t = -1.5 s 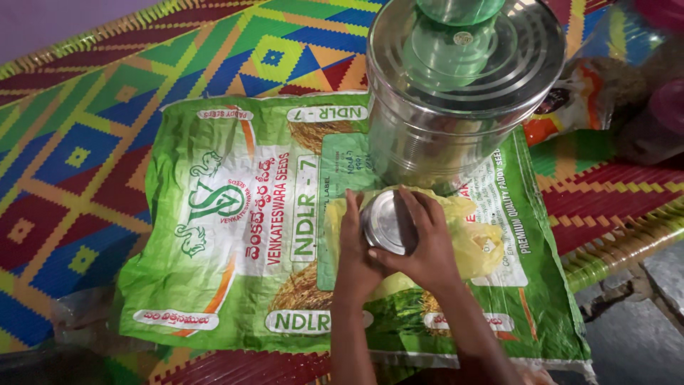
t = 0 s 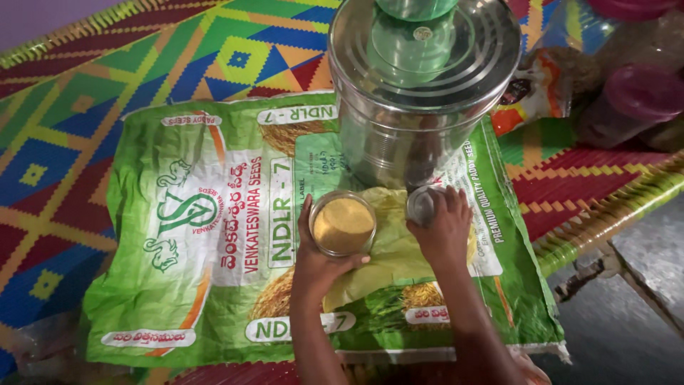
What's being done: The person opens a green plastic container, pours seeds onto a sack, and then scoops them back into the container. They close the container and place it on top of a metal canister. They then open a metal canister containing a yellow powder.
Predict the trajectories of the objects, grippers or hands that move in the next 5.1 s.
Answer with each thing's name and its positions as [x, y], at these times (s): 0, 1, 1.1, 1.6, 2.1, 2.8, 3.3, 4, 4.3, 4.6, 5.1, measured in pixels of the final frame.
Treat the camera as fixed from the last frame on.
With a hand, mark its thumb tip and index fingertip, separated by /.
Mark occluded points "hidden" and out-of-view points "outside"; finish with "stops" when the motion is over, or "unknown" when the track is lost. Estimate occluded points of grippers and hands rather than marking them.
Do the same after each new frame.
small steel canister: [342, 226] [349, 227] [349, 228] [359, 233] [367, 232] [321, 235] [328, 242] [330, 248] stops
left hand: [369, 261]/[306, 197] [365, 257]/[326, 204] [364, 255]/[325, 206] [365, 280]/[317, 202] [305, 230]/[341, 213] [266, 240]/[279, 212] [285, 237]/[281, 218] [307, 237]/[289, 220] [315, 236]/[292, 218] [319, 236]/[293, 217] [321, 238]/[292, 218]
right hand: [409, 221]/[434, 187] [344, 266]/[363, 199] [344, 266]/[365, 200] [365, 279]/[390, 199] [368, 279]/[399, 200] [390, 253]/[371, 245] [398, 253]/[386, 252] [453, 203]/[449, 194] [453, 203]/[449, 193] [457, 202]/[453, 192] [457, 201]/[454, 191]

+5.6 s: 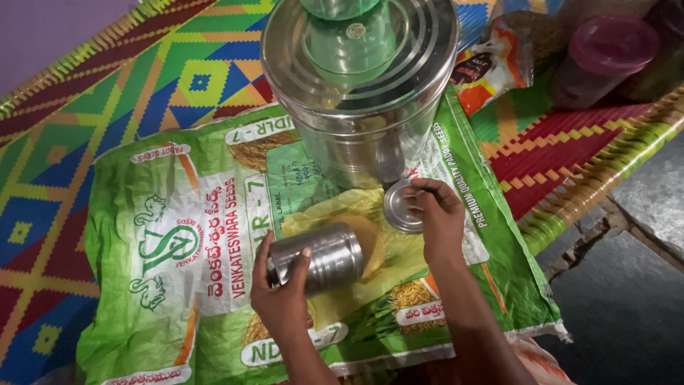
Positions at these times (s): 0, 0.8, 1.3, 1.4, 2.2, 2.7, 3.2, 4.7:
small steel canister: [315, 260] [330, 255] [310, 258] [312, 257] [323, 252] [316, 256] [322, 252] [309, 263]
left hand: [307, 251]/[270, 233] [324, 248]/[286, 228] [308, 253]/[267, 234] [311, 254]/[269, 233] [323, 253]/[280, 227] [317, 258]/[272, 231] [328, 258]/[284, 228] [330, 277]/[288, 245]
right hand: [421, 193]/[416, 184] [413, 197]/[408, 187] [413, 198]/[406, 188] [412, 197]/[406, 187] [410, 198]/[404, 188] [408, 198]/[402, 189] [408, 199]/[402, 190] [422, 222]/[408, 173]

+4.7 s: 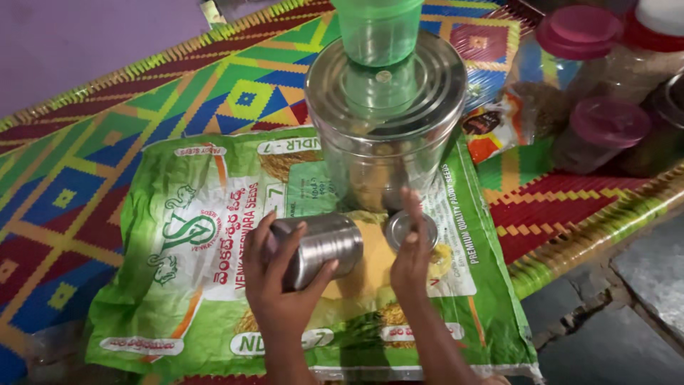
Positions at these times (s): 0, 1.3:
small steel canister: [315, 249] [295, 260]
left hand: [331, 266]/[302, 230] [227, 263]/[242, 227]
right hand: [414, 234]/[409, 195] [334, 284]/[325, 274]

